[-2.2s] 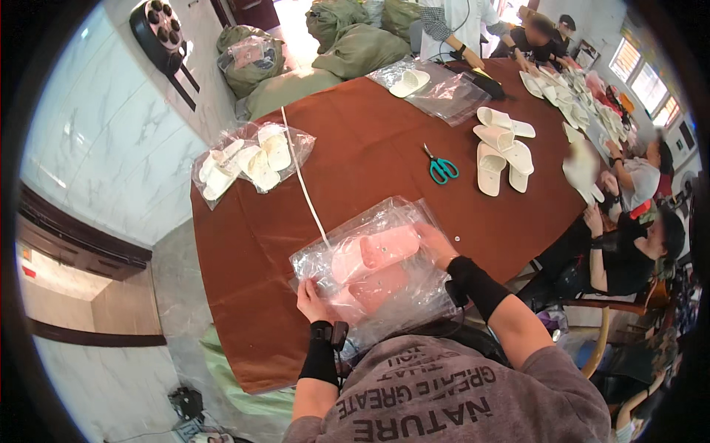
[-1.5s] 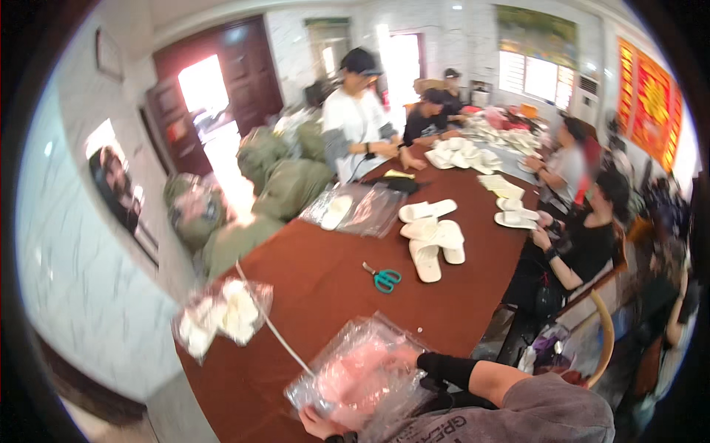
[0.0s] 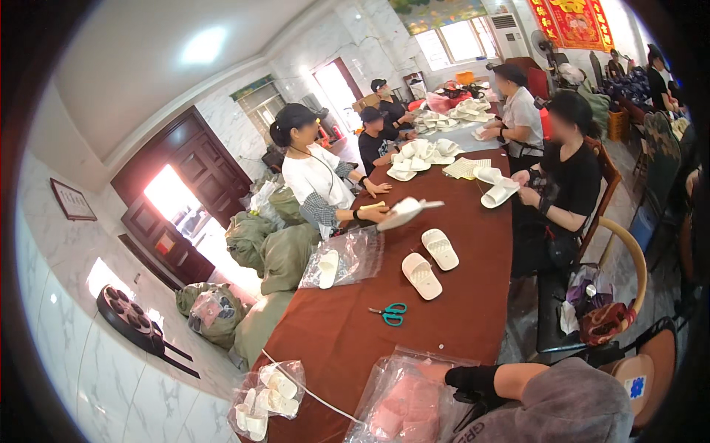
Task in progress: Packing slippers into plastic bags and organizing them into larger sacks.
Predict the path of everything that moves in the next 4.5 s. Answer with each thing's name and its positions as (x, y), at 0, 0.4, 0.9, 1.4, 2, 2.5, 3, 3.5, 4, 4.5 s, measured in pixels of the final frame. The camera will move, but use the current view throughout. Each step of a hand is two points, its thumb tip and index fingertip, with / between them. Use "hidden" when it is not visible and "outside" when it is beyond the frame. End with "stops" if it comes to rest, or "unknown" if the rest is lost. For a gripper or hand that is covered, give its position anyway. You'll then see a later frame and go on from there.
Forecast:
pair of pink slippers: (408, 408) (407, 413) (420, 389) (425, 393) (393, 406) (414, 422) (433, 370) (445, 324) (412, 389) (410, 389)
clear plastic bag: (403, 401) (402, 404) (405, 400) (407, 406) (409, 425) (406, 412) stops
left hand: outside outside outside outside outside outside outside outside outside (409, 432)/(402, 420)
right hand: (413, 376)/(420, 372) (409, 396)/(415, 387) (430, 364)/(434, 356) (438, 369)/(441, 361) (414, 367)/(415, 367) (423, 383)/(421, 377) (453, 339)/(455, 332) (472, 301)/(472, 300) (425, 357)/(423, 351) (393, 312)/(389, 308)

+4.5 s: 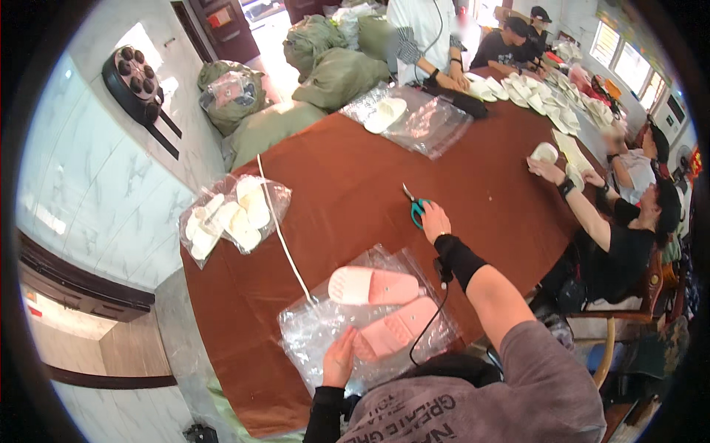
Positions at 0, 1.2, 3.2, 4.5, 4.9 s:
pair of pink slippers: (384, 307) (385, 312) (372, 306) (353, 308) (353, 314)
teal scissors: (417, 208) (386, 349) (445, 293) stops
left hand: (351, 349)/(355, 333) (358, 346)/(356, 344) (339, 339)/(336, 326) (346, 300)/(342, 288) (323, 318)/(339, 304)
right hand: (423, 213)/(423, 205) (397, 351)/(393, 339) (380, 333)/(376, 322) (394, 360)/(382, 359) (397, 360)/(381, 357)

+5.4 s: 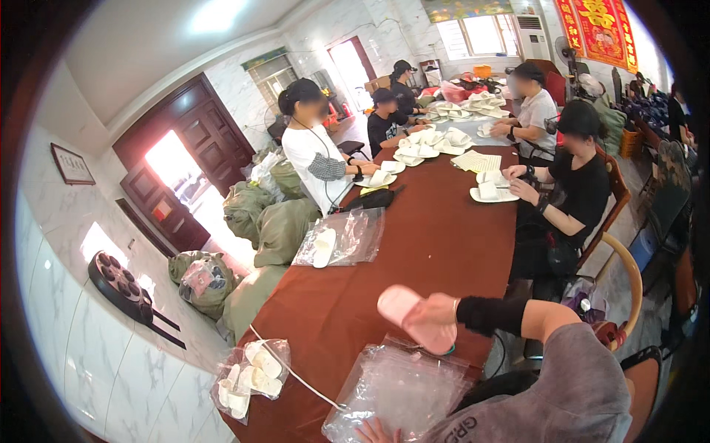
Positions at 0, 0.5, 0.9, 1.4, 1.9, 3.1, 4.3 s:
pair of pink slippers: (415, 318) (415, 232) stops
pair of white slippers: (263, 369) (263, 369) (263, 369) (263, 369) (261, 371) (340, 340) (375, 340)
clear plastic bag: (266, 364) (266, 364) (266, 364) (266, 364) (265, 366) (341, 327) (376, 329)
left hand: (400, 429)/(375, 419) (397, 432)/(373, 424) (384, 441)/(362, 435) outside/(366, 440) (282, 400)/(266, 389) (349, 358)/(335, 347) (358, 357)/(357, 352)
right hand: (422, 323)/(412, 324) (409, 404)/(388, 402) (417, 393)/(399, 391) (399, 402)/(381, 396) stops

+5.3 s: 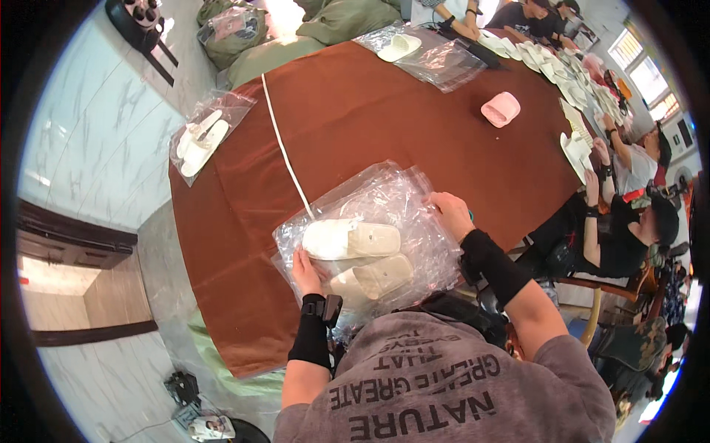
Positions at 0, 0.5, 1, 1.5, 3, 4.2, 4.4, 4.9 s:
teal scissors: (458, 215) (458, 215) (458, 215) (458, 215) (458, 215) (454, 214) (440, 204) (394, 225)
pair of white slippers: (359, 257) (357, 253) (371, 244) (376, 238) (398, 226) (398, 233) stops
left hand: (303, 250)/(303, 243) (306, 246)/(308, 241) (312, 247)/(312, 241) (328, 267)/(312, 247) unknown
right hand: (430, 215)/(422, 206) (374, 264)/(363, 248) (384, 249)/(381, 243) (388, 242)/(389, 235) (417, 216)/(418, 209) (457, 220)/(458, 206) (449, 216)/(447, 197) (405, 229)/(395, 209)

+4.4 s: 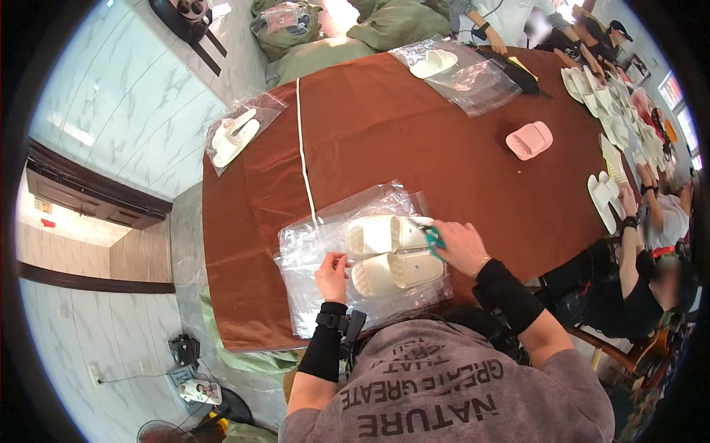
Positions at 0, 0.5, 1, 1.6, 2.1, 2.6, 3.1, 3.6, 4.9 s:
teal scissors: (430, 236) (379, 249) (449, 202) (465, 215) stops
pair of white slippers: (395, 254) (392, 255) (392, 251) (403, 241) (396, 236) (472, 168) (516, 137) stops
pair of white slippers: (234, 137) (234, 137) (234, 137) (234, 137) (234, 137) (234, 137) (234, 137) (230, 137) (309, 214)
clear plastic bag: (242, 130) (242, 130) (242, 130) (242, 130) (242, 130) (242, 130) (242, 130) (238, 127) (283, 221)
left hand: (344, 258)/(345, 257) (337, 269)/(338, 268) (241, 386)/(227, 387) (357, 241)/(354, 230) (353, 241)/(350, 224) (327, 285)/(317, 267) (336, 292)/(320, 273) (227, 176)/(224, 180) (242, 213)/(251, 200)
right hand: (440, 249)/(442, 229) (392, 254)/(386, 234) (447, 217)/(449, 212) (431, 267)/(429, 252) (423, 248)/(415, 250) (496, 195)/(486, 185) (399, 280)/(379, 262) (409, 283)/(387, 264) (406, 283)/(384, 263)

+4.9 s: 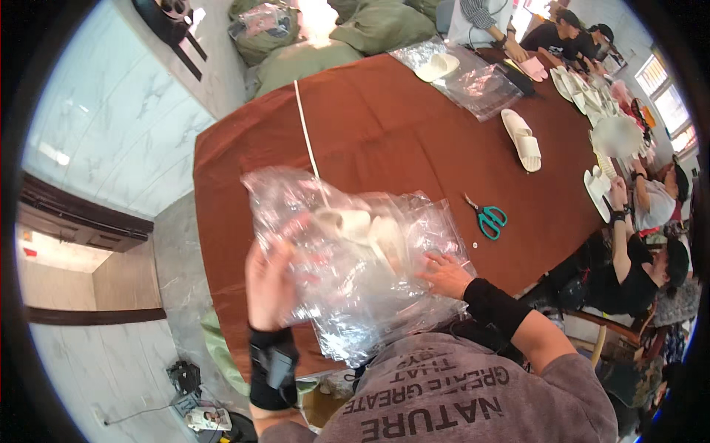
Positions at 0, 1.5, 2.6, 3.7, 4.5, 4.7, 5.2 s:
pair of white slippers: (364, 238) (439, 250) (412, 299) (416, 298) (427, 288) (422, 281) (419, 276)
clear plastic bag: (333, 249) (365, 284) (376, 279) stops
left hand: (275, 243)/(282, 226) (322, 329)/(326, 315) (335, 322)/(334, 314) (338, 290)/(326, 271) (357, 289)/(343, 270) (345, 290)/(325, 274) (354, 286)/(329, 273)
right hand: (433, 290)/(411, 274) (472, 221)/(463, 212) (434, 224)/(436, 214) (423, 287)/(424, 276) (439, 284)/(436, 265) (427, 283)/(422, 261) (419, 273)/(421, 272)

